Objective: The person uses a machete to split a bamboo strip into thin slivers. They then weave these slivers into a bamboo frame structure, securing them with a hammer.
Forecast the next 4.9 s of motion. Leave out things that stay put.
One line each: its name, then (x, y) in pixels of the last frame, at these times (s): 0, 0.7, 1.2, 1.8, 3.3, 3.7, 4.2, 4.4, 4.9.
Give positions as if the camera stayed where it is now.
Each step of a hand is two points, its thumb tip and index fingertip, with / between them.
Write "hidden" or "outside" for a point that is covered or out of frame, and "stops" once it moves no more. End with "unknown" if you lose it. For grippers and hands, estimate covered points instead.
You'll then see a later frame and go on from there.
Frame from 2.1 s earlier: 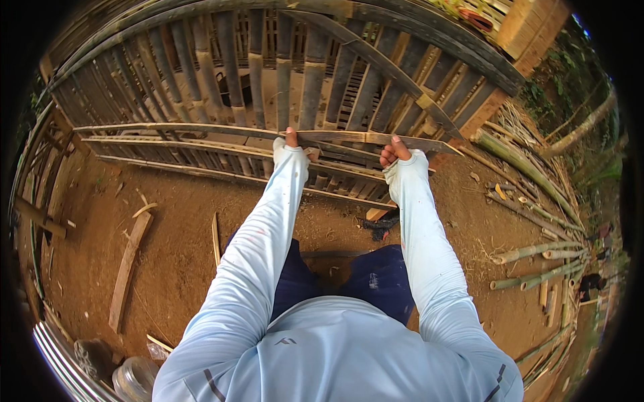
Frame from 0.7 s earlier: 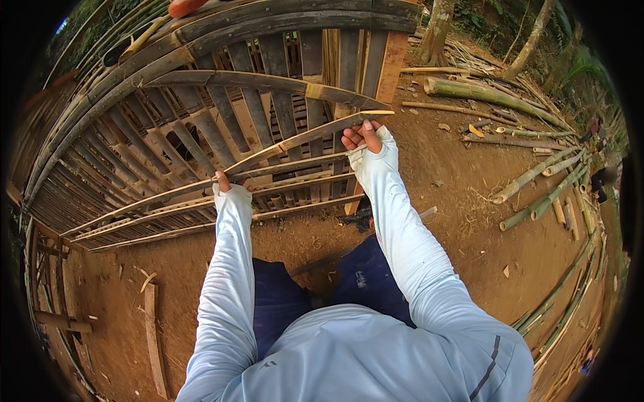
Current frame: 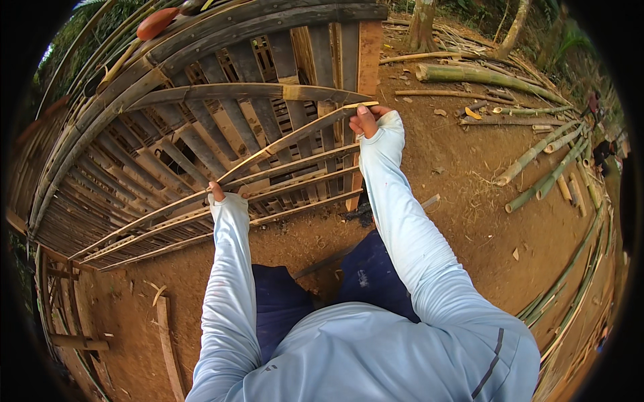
left hand: (209, 181)/(218, 183) (206, 183)/(217, 185) (206, 183)/(216, 185) (208, 182)/(219, 183) (217, 173)/(230, 179) (219, 173)/(231, 179) (216, 175)/(228, 181) (212, 177)/(226, 181) (209, 179)/(217, 180)
right hand: (363, 106)/(370, 108) (361, 107)/(360, 82) (357, 104)/(363, 87) (357, 103)/(356, 88) (371, 94)/(370, 84) (375, 92)/(374, 83) (369, 97)/(372, 79) (363, 100)/(364, 82) (358, 100)/(354, 88)

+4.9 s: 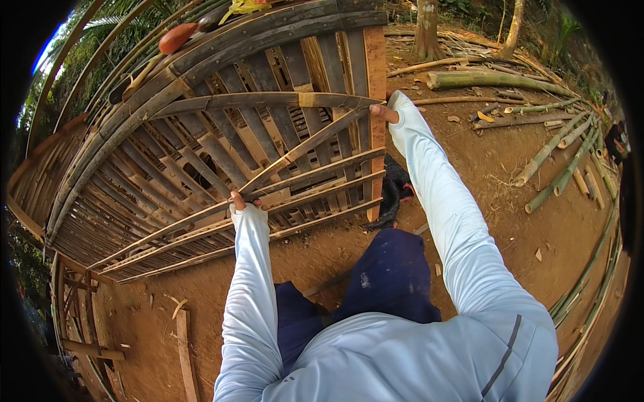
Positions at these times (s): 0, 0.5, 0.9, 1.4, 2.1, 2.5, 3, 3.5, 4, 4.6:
left hand: (230, 190)/(239, 192) (229, 191)/(240, 193) (227, 192)/(239, 195) (229, 195)/(237, 197) (229, 195)/(247, 199) (289, 163)/(279, 158) (312, 160)/(302, 147) stops

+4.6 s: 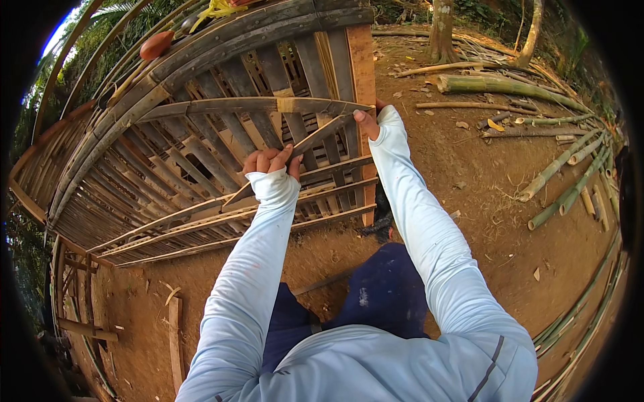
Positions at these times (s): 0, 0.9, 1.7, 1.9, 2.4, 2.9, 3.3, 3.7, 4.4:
right hand: (354, 111)/(365, 98) (354, 111)/(368, 96) (357, 117)/(365, 100) (355, 121)/(366, 104) (353, 126)/(367, 108) (352, 126)/(367, 108) (357, 120)/(369, 108) (370, 113)/(377, 104) (373, 110)/(373, 105)

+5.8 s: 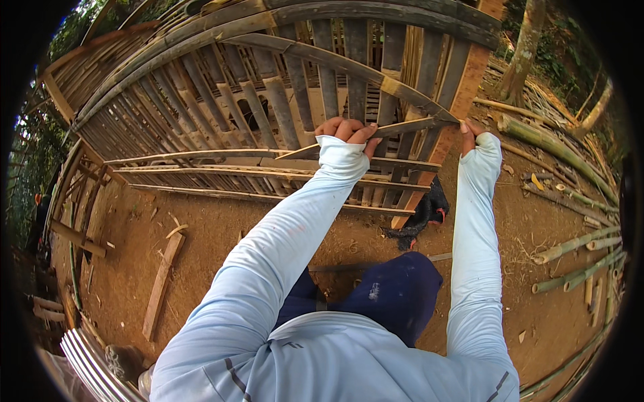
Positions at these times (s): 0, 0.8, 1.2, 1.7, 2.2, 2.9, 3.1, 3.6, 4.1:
right hand: (463, 127)/(465, 123) (468, 136)/(470, 130) (471, 141)/(473, 133) (467, 142)/(469, 136) (456, 141)/(458, 138) (453, 136)/(452, 137) (452, 134)/(452, 135) (448, 126)/(451, 128) (451, 125)/(459, 123)

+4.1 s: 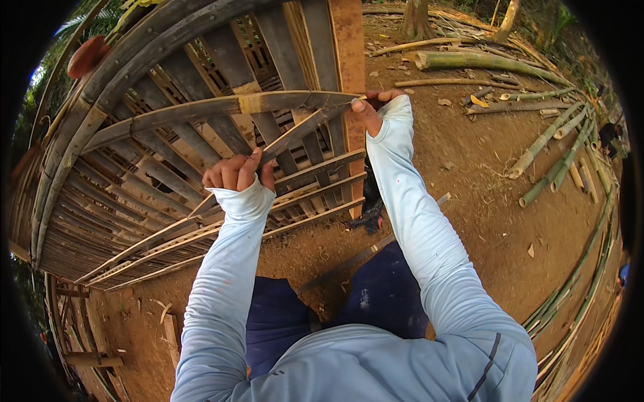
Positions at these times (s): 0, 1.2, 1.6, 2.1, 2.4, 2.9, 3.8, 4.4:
left hand: (267, 164)/(260, 152) (272, 161)/(258, 152) (273, 161)/(256, 153) (272, 160)/(256, 154) (272, 160)/(257, 153) (275, 160)/(259, 152) (280, 157)/(264, 151) (281, 155)/(265, 148)
right hand: (356, 101)/(367, 93) (352, 100)/(348, 88) (350, 101)/(345, 88) (352, 101)/(346, 88) (352, 102)/(344, 88) (357, 102)/(347, 89) (370, 100)/(368, 103) (372, 99)/(368, 99)

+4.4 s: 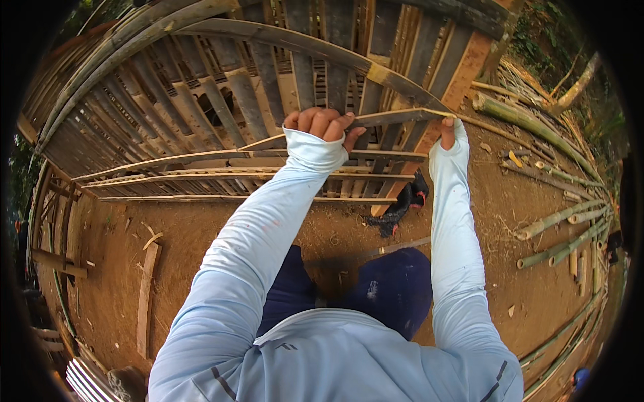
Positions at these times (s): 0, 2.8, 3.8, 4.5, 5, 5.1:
flat bamboo strip with pointed ends: (350, 123) hidden hidden (334, 112) (343, 121) (344, 121)
left hand: (357, 129)/(349, 117) (342, 119)/(346, 114) (342, 112)/(335, 98) (340, 120)/(331, 108) (340, 125)/(338, 114) (341, 127)/(341, 115)
right hand: (450, 118)/(442, 116) (322, 281)/(321, 281) (370, 270)/(372, 269) (374, 256)/(374, 254) (438, 235)/(434, 225) (440, 235)/(437, 224)

